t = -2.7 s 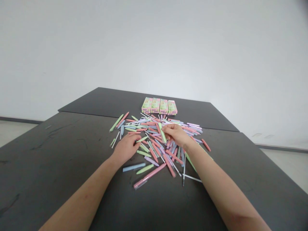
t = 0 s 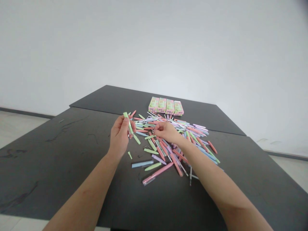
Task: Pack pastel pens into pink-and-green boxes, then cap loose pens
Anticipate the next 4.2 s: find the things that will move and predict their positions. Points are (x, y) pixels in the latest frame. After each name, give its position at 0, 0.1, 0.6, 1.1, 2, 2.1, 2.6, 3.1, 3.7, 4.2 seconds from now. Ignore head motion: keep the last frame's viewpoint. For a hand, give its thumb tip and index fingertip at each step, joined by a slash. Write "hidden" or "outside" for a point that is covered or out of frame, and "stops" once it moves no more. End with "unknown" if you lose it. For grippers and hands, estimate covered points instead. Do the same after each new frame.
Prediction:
green pen front barrel: (128, 123) (129, 123) (128, 125) (132, 126) (134, 127) (135, 128) (143, 132) (147, 135) (148, 136) (148, 139)
thin white pen refill: hidden hidden hidden hidden hidden hidden (160, 135) (157, 129) (156, 130) (158, 134)
left hand: (128, 118)/(133, 120) (128, 118)/(133, 120) (128, 119)/(132, 121) (132, 120)/(137, 122) (135, 121)/(139, 122) (135, 121)/(139, 122) (146, 128)/(147, 131) (155, 135)/(154, 139) (154, 137)/(153, 144) (154, 141)/(152, 151)
right hand: (154, 133)/(155, 135) (160, 127)/(161, 128) (167, 127)/(166, 130) (152, 142)/(153, 143) (153, 141)/(155, 141) (154, 139)/(158, 142) (158, 135)/(159, 136) (155, 129)/(156, 132) (164, 128)/(164, 121) (172, 116)/(172, 115)

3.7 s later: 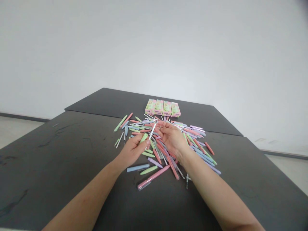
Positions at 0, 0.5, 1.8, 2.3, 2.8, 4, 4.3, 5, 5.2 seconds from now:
thin white pen refill: (152, 133) (153, 137) (153, 139) (153, 139) (153, 139) (154, 137) (154, 136) (156, 133) (157, 134)
left hand: (149, 141)/(149, 148) (150, 144)/(147, 155) (147, 146)/(144, 152) (146, 146)/(144, 151) (146, 145)/(144, 151) (148, 144)/(144, 151) (148, 142)/(148, 147) (147, 140)/(151, 147) (148, 141)/(151, 148)
right hand: (160, 131)/(160, 124) (167, 119)/(167, 117) (166, 126)/(161, 126) (166, 127)/(162, 128) (166, 127)/(162, 128) (160, 131)/(158, 131) (163, 127)/(161, 129) stops

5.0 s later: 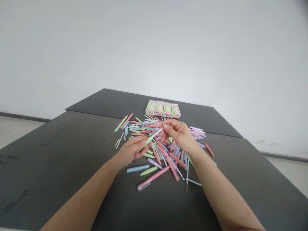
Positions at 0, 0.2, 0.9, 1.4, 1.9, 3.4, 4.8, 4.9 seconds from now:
green pen front barrel: (146, 144) (146, 145) (145, 145) (145, 145) (137, 138) (143, 140) stops
thin white pen refill: (156, 134) (157, 135) (154, 134) (153, 134) (142, 125) (152, 134) hidden hidden
green pen rear barrel: hidden hidden hidden hidden hidden (172, 122) (160, 135) (160, 135)
left hand: (147, 141)/(151, 147) (148, 141)/(151, 148) (148, 140)/(151, 147) (148, 140)/(151, 146) (140, 132)/(144, 137) (146, 140)/(150, 143) (148, 143)/(153, 141) (148, 143)/(153, 141)
right hand: (163, 126)/(161, 129) (162, 128)/(161, 130) (158, 127)/(157, 133) (159, 133)/(154, 132) (153, 142)/(152, 143) (172, 123)/(170, 122) (159, 140)/(159, 138) (159, 139)/(159, 139)

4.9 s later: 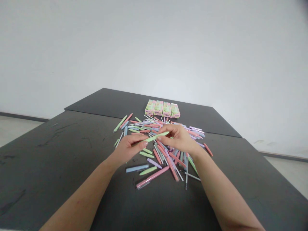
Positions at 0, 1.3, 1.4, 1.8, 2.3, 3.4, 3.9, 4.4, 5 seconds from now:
green pen front barrel: (142, 142) (140, 142) (140, 142) (140, 142) (140, 142) (142, 136) (142, 128) (140, 125) hidden
green pen rear barrel: (159, 135) (156, 137) (157, 137) (158, 137) (158, 137) (155, 132) (154, 118) (137, 113) hidden
left hand: (147, 143)/(152, 140) (147, 143)/(151, 140) (148, 143)/(152, 140) (147, 143)/(151, 139) (147, 143)/(151, 140) (141, 134)/(144, 139) (136, 130)/(141, 135) (129, 132)/(129, 127) (129, 131)/(131, 129)
right hand: (158, 139)/(158, 139) (160, 136)/(163, 142) (159, 134)/(164, 145) (160, 138)/(160, 140) (162, 142)/(157, 134) (162, 129)/(161, 131) (151, 117)/(153, 122) (134, 111)/(135, 117) (131, 123)/(132, 127)

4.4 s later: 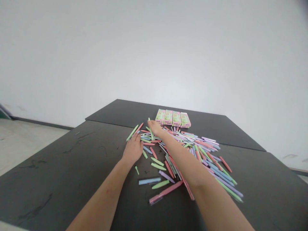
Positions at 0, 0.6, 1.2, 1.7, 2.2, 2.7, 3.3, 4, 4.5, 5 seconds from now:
green pen front barrel: (152, 135) hidden hidden (147, 134) (141, 135) (136, 136) stops
green pen rear barrel: (150, 123) hidden hidden (150, 122) (146, 126) (142, 128) stops
light blue pen barrel: hidden hidden hidden hidden hidden hidden hidden (170, 132) (158, 146) (146, 141)
left hand: (142, 141)/(141, 136) (141, 141)/(143, 138) (142, 141)/(142, 141) (143, 141)/(145, 140) (145, 143)/(147, 142) (146, 142)/(148, 142) (146, 142)/(149, 141) (149, 142)/(153, 140) (159, 144)/(162, 142) (147, 136)/(148, 137)
right hand: (146, 121)/(147, 126) (144, 133)/(144, 136) (147, 141)/(150, 145) (149, 118)/(147, 125) unknown

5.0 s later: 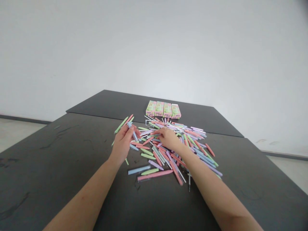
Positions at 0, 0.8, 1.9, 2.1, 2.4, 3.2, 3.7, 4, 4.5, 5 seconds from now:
light blue pen barrel: (133, 132) (134, 133) (135, 133) (138, 134) (139, 135) (144, 138) (146, 139) (146, 138) (146, 138) (144, 140)
left hand: (134, 127)/(136, 129) (136, 129)/(138, 131) (137, 129)/(139, 132) (140, 131)/(142, 133) (141, 132)/(143, 133) (151, 139)/(149, 145) (152, 141)/(151, 144) (151, 141)/(150, 146) (151, 141)/(150, 145) (149, 138)/(150, 140)
right hand: (161, 136)/(154, 135) (162, 140)/(160, 140) (159, 135)/(158, 137) (159, 135)/(156, 132) (160, 136)/(156, 132) (167, 127)/(167, 126) (163, 132)/(164, 133) (163, 137)/(160, 135) (164, 134)/(162, 135) (167, 134)/(162, 134)

